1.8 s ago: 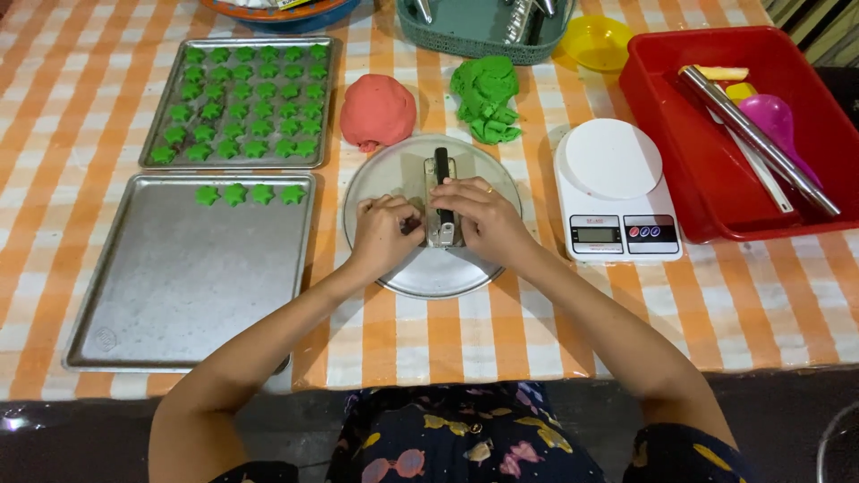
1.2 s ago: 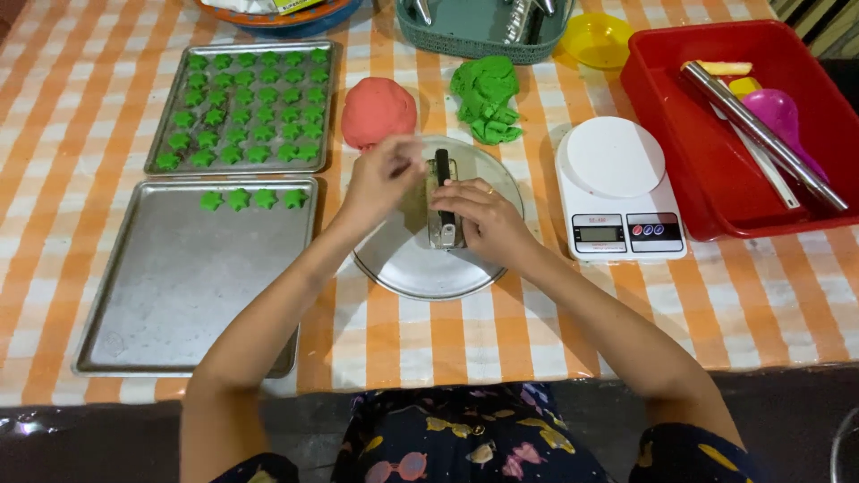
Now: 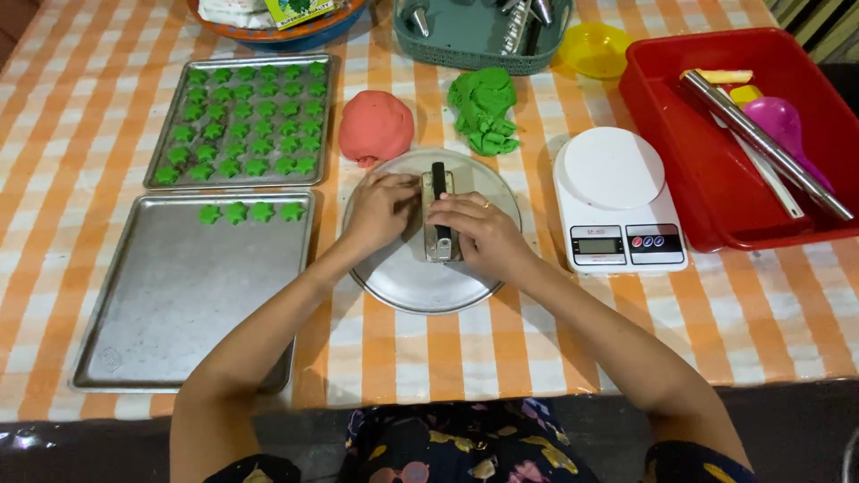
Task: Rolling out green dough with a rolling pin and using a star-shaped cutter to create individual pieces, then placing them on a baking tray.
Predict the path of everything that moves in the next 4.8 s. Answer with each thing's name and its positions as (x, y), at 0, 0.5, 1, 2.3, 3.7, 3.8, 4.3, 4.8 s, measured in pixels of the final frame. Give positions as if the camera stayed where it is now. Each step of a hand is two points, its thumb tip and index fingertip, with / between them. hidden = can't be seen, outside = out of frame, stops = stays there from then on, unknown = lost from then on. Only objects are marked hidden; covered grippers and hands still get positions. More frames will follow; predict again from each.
left hand: (412, 206)/(420, 192) (410, 212)/(419, 201) (414, 218)/(422, 208) (407, 236)/(411, 234) (402, 256)/(425, 251) (400, 256)/(425, 251) (406, 249)/(414, 249) (484, 165)/(495, 168)
right hand: (462, 223)/(428, 222) (463, 222)/(427, 222) (460, 224)/(427, 223) (461, 225)/(427, 223) (459, 224)/(426, 224) (458, 223)/(426, 224) (460, 224)/(425, 221) (479, 236)/(441, 226)

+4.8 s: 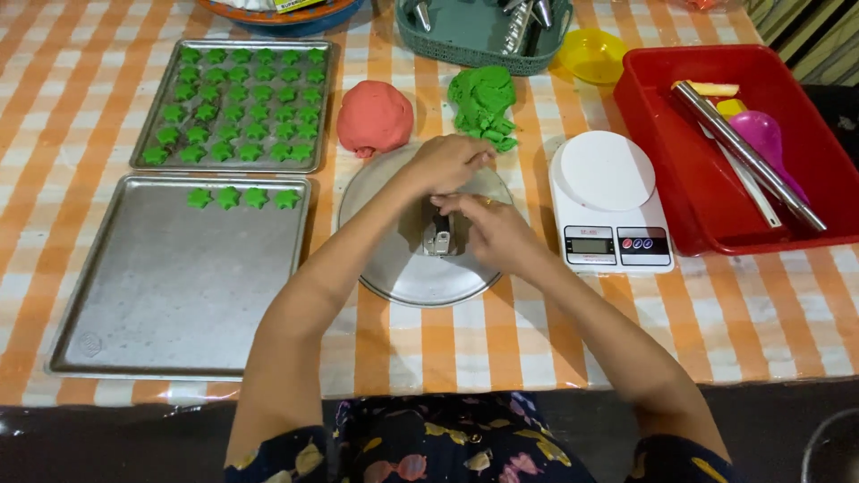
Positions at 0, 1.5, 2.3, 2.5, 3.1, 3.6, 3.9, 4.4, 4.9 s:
left hand: (485, 156)/(495, 160) (469, 149)/(494, 136) stops
right hand: (478, 225)/(442, 214) (456, 186)/(456, 180) (468, 196)/(464, 186) (466, 192)/(463, 183) (466, 191)/(467, 184) (461, 195)/(467, 192) (481, 191)/(489, 193) (457, 197)/(469, 201) (459, 202)/(457, 194)

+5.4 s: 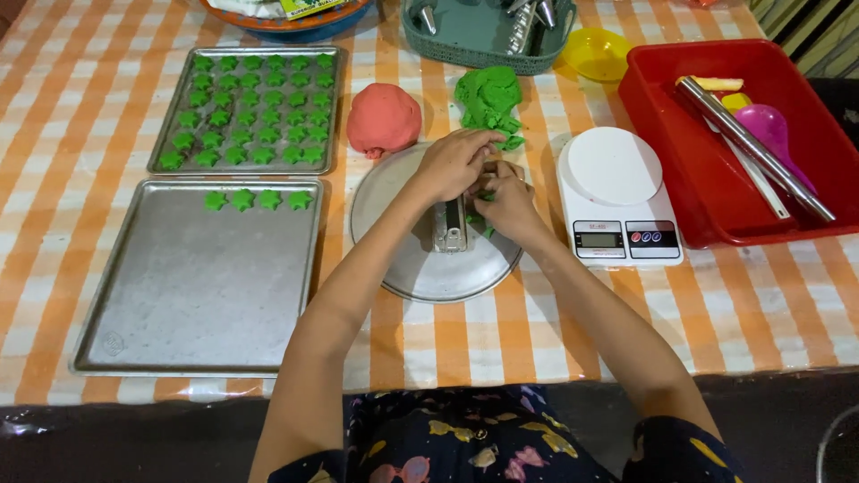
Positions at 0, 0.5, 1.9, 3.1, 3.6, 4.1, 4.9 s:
metal star cutter with black handle: (451, 209) (451, 210) (450, 211) (448, 203) (483, 115) (536, 181) (479, 213)
left hand: (482, 151)/(502, 141) (483, 150)/(503, 142) (487, 153)/(501, 146) (448, 263)/(411, 205) (447, 287)/(415, 205) (438, 220)/(428, 185) (462, 206)/(448, 176)
right hand: (469, 199)/(475, 197) (477, 200)/(479, 202) (489, 214)/(474, 208) (455, 176)/(449, 147) (489, 87)/(480, 51) (559, 171)/(539, 136) (488, 242)/(485, 184)

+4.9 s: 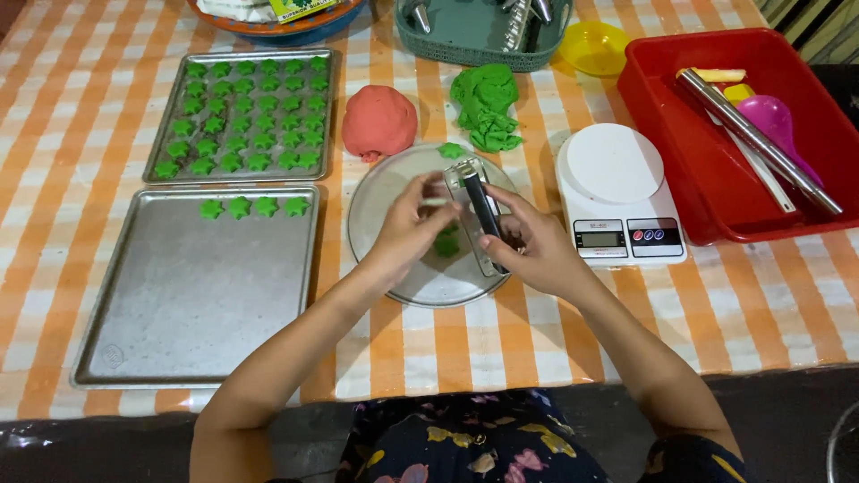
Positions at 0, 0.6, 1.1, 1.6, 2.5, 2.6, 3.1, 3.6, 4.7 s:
metal star cutter with black handle: (478, 215) (466, 228) (488, 258) (499, 267) (493, 265) (495, 265) (491, 254) (539, 172) (551, 194)
green dough star: hidden hidden hidden hidden hidden hidden hidden (485, 237) (481, 210)
left hand: (460, 208)/(446, 177) (455, 205)/(467, 176) (468, 238)/(489, 204) (479, 241)/(509, 223) (479, 217)/(504, 208) (478, 216)/(505, 208) (479, 207)/(503, 201) (511, 154)/(532, 94) (478, 210)/(487, 191)
right hand: (488, 243)/(483, 185) (477, 270)/(469, 215) (486, 292)/(477, 249) (500, 290)/(502, 241) (527, 225)/(502, 224) (527, 225)/(504, 227) (511, 212)/(499, 223) (534, 184)/(533, 148) (556, 197)/(561, 163)

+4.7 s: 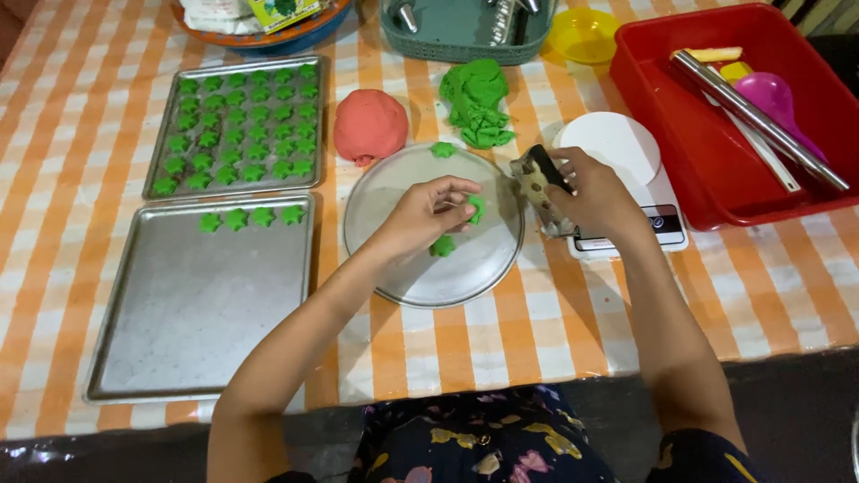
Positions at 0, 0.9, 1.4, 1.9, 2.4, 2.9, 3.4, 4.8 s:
green dough star: (474, 209) (153, 226) (157, 232) (182, 228) stops
green dough star: (443, 149) (443, 149) (443, 149) (443, 149) (445, 136) (387, 164) (126, 209) (157, 232)
left hand: (472, 209)/(479, 189) (163, 222)/(167, 216) (168, 226)/(174, 227) (416, 162)/(426, 143) (444, 141)/(454, 134) (391, 175)/(394, 147) (117, 215)/(126, 192) (438, 214)/(459, 200)
right hand: (549, 191)/(553, 156) (567, 183)/(558, 169) stops

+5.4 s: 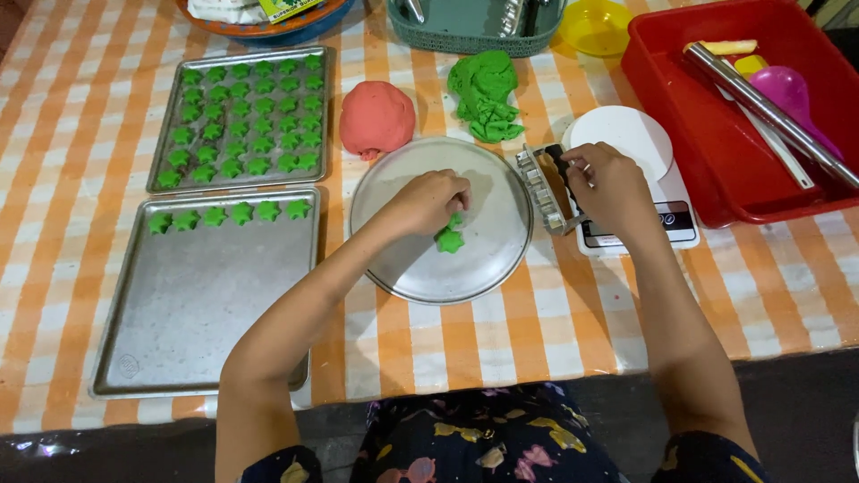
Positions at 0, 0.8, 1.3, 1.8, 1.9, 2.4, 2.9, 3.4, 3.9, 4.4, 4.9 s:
green dough star: (454, 219) (454, 219) (453, 226) (443, 216) (449, 207) (478, 205) (472, 189) (477, 195) (479, 206) stops
small green dough scrap: (458, 205) (494, 201) (488, 221) (487, 216) (491, 215) (491, 217) (491, 218) hidden hidden hidden hidden
left hand: (456, 205)/(463, 211) (468, 198)/(477, 190) (439, 227)/(461, 225) (440, 219)/(450, 212) (445, 208)/(458, 204) (480, 211)/(489, 194) (464, 193)/(477, 179) (477, 204)/(482, 188) (481, 213)/(487, 195) (479, 212)/(484, 186) (473, 209)/(481, 187)
right hand: (578, 172)/(566, 159) (502, 207)/(499, 196) (498, 222)/(489, 217) (499, 222)/(485, 208) (492, 225)/(478, 207) (483, 218)/(479, 209) (496, 205)/(492, 195) (491, 206)/(491, 203) (495, 206)/(490, 205) (501, 199)/(492, 189) (503, 199)/(494, 193)

